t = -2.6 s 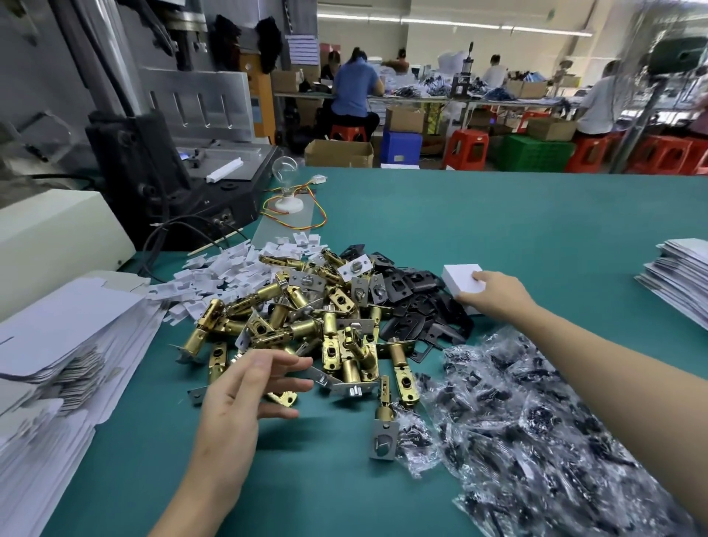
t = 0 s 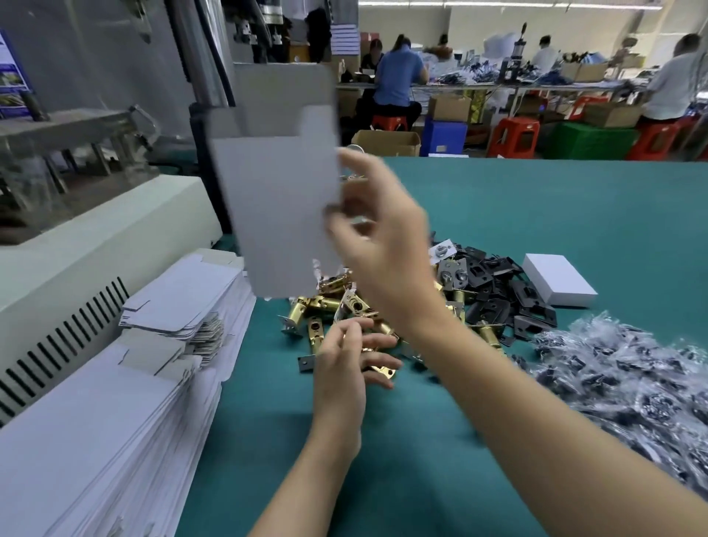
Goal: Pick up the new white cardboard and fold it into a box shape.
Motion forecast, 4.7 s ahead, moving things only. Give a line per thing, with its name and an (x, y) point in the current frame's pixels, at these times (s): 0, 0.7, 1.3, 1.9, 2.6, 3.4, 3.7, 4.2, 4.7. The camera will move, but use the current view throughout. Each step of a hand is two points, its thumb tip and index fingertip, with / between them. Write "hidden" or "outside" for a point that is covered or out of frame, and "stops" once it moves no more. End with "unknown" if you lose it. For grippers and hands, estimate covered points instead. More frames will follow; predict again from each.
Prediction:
white cardboard folding carton: (279, 188) (436, 339) (454, 365) (450, 346) (441, 351) (468, 363) (462, 371) (467, 378) (471, 368)
left hand: (350, 323)/(369, 326) (396, 318)/(427, 314) (446, 364)/(429, 321) (412, 329)/(412, 323) (373, 326)/(382, 326) (397, 337)/(396, 307) (390, 325)/(394, 319) (385, 325)/(401, 323) (386, 322)/(406, 311)
right hand: (336, 211)/(332, 160) (423, 331)/(429, 285) (433, 334)/(426, 304) (442, 313)/(437, 296) (435, 321)/(434, 303) (440, 322)/(432, 297) (437, 323)/(425, 316) (439, 323)/(432, 325) (447, 322)/(435, 318)

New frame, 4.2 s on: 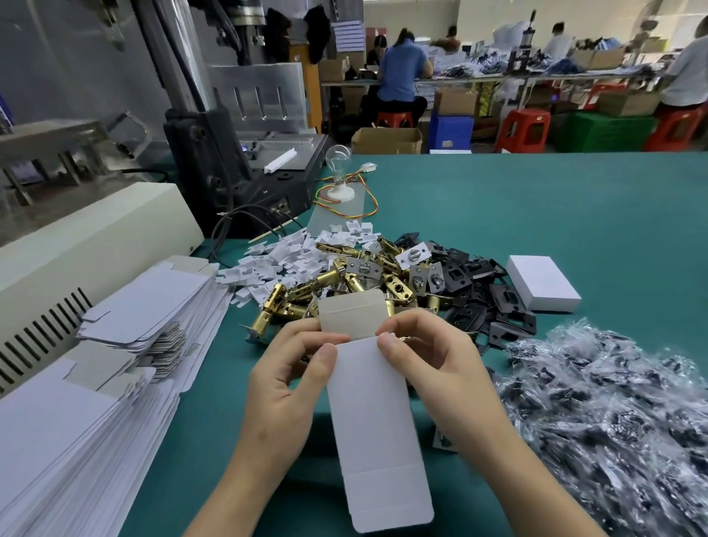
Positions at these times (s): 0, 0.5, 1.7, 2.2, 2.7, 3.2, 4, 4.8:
white cardboard folding carton: (373, 407) (373, 398) (377, 418) (379, 427) (373, 428) (379, 439) (374, 439) (392, 425)
left hand: (325, 341)/(344, 337) (325, 338)/(349, 325) (328, 349)/(337, 336) (337, 346)/(359, 340) (335, 355)/(353, 338) (347, 356)/(349, 364) (347, 356)/(343, 369) (335, 348)/(350, 338)
right hand: (382, 338)/(378, 339) (385, 338)/(380, 332) (384, 337)/(380, 323) (368, 359)/(370, 340) (363, 369)/(363, 338) (360, 370)/(357, 338) (353, 374)/(348, 340) (380, 348)/(375, 333)

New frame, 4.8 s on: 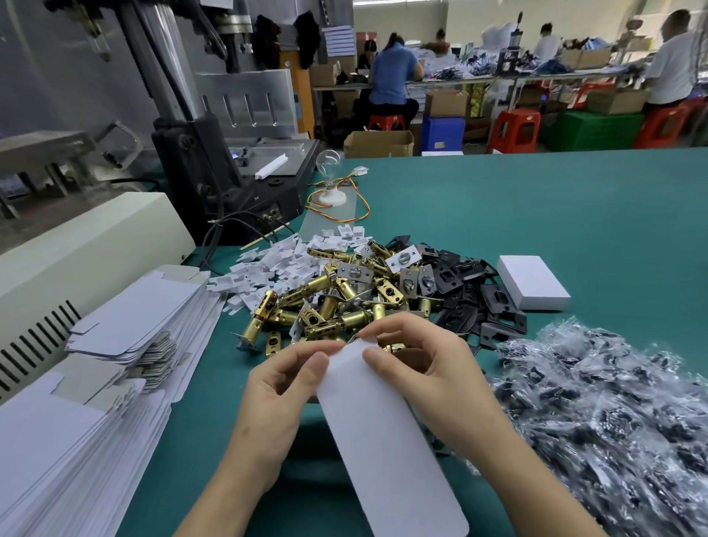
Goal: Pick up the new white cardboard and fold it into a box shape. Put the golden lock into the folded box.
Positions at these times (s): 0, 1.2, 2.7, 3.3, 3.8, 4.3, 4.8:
white cardboard folding carton: (382, 430) (390, 436) (399, 432) (336, 376) (367, 362) (395, 411) (369, 416)
left hand: (323, 354)/(339, 344) (330, 360)/(342, 347) (336, 361)/(352, 342) (300, 339)/(321, 342) (368, 397)/(359, 348) (393, 454)/(391, 384) (383, 441)/(389, 396)
right hand: (368, 353)/(363, 338) (368, 357)/(361, 340) (379, 339)/(378, 342) (370, 387)/(343, 335) (365, 364)/(363, 341) (446, 361)/(460, 372) (427, 374)/(439, 373)

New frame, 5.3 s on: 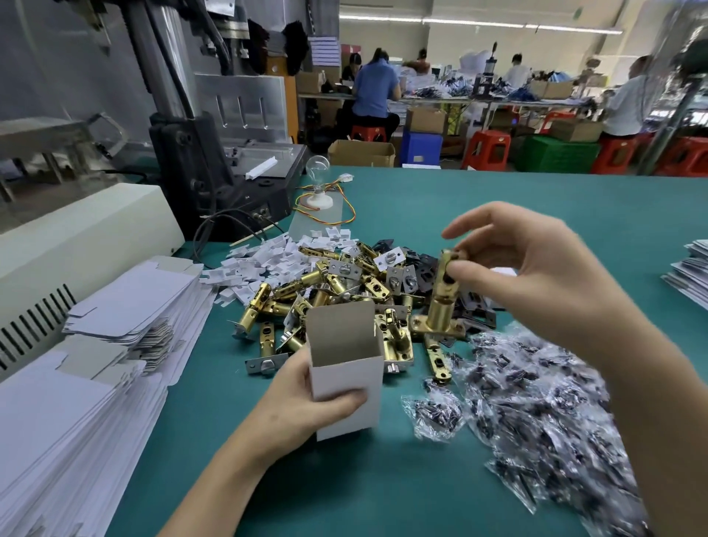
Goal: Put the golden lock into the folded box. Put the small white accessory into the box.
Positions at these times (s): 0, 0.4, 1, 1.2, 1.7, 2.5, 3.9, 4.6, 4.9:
white cardboard folding carton: (345, 374) (360, 381) (357, 376) (354, 372) (354, 365) (356, 369) stops
golden lock latch: (442, 299) (365, 330) (369, 346) (370, 350) (367, 349) (375, 346) (391, 356) (401, 360) (397, 358)
small white plastic accessory: hidden hidden hidden hidden hidden hidden (352, 301) (348, 345) hidden
left hand: (367, 394)/(363, 353) (377, 395)/(368, 343) (373, 394)/(366, 350) (371, 387)/(364, 341) (369, 387)/(359, 336) (285, 300)/(306, 305) (360, 321)/(363, 256) (381, 348)/(353, 327) (391, 396)/(356, 318)
right hand: (447, 271)/(442, 243) (385, 307)/(375, 288) (364, 344)/(356, 338) (375, 354)/(368, 347) (337, 472)/(338, 447) (355, 379)/(351, 331) (358, 389)/(365, 353) (363, 391)/(385, 367) (374, 397)/(370, 356)

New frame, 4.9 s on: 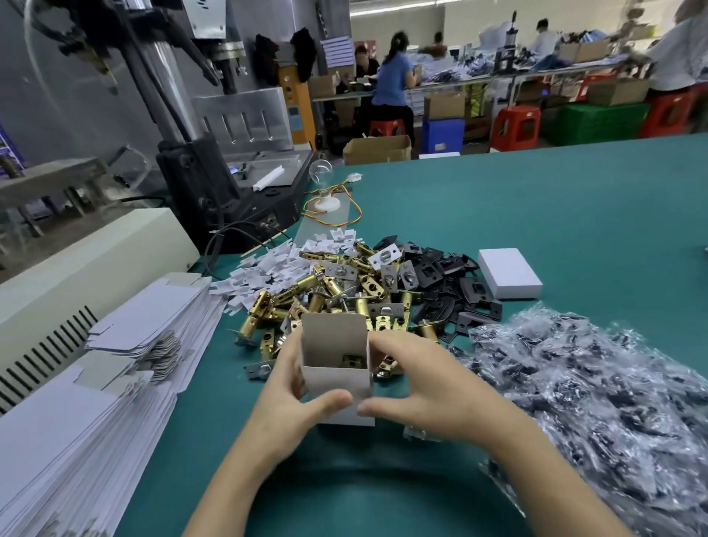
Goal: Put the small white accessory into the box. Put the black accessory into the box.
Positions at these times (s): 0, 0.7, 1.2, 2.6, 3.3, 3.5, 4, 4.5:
black plate accessory: hidden (467, 319) (414, 276) (314, 340) hidden hidden hidden hidden
small clear bag of screws: (420, 433) (420, 433) (420, 433) (420, 433) (420, 433) (420, 433) (427, 402) (317, 344)
left hand: (364, 397)/(333, 321) (361, 401)/(360, 366) (362, 391)/(361, 358) (358, 385)/(358, 360) (361, 387)/(361, 359) (360, 389)/(360, 359) (362, 390)/(360, 359) (361, 382)/(350, 346)
right hand: (352, 399)/(352, 358) (460, 334)/(476, 316) (411, 252)/(410, 246) (316, 326)/(324, 326) (354, 292)/(373, 302) (398, 398)/(404, 384) (410, 375)/(423, 372) (324, 326)/(338, 325)

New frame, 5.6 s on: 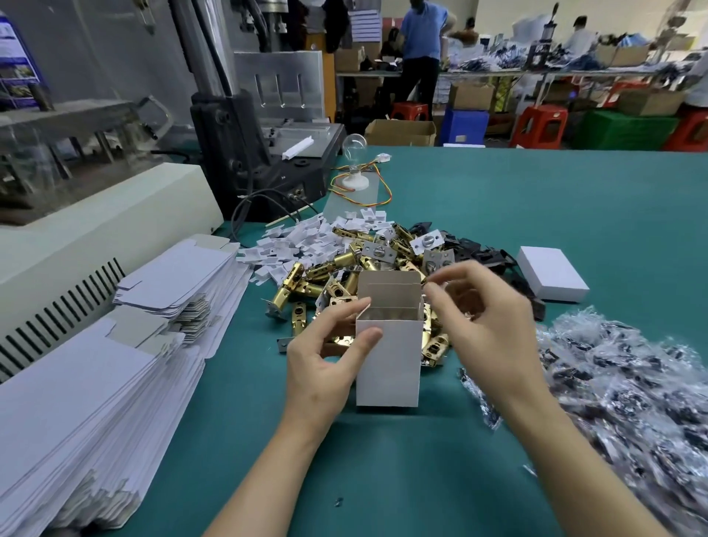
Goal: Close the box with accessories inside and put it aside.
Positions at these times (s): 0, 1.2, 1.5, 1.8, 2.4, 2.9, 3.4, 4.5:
white cardboard folding carton: (389, 345) (394, 364) (392, 363) (392, 361) (390, 364) stops
left hand: (376, 323)/(367, 296) (366, 322)/(380, 306) (374, 320)/(380, 315) (374, 323)/(381, 317) (367, 320)/(381, 316) (372, 325)/(384, 318) (378, 322)/(383, 314) (398, 331)/(408, 318)
right hand: (430, 287)/(430, 287) (422, 332)/(407, 316) (428, 322)/(406, 323) (418, 326)/(408, 312) (415, 329)/(401, 321) (414, 332)/(397, 325) (418, 337)/(402, 316) (421, 333)/(414, 326)

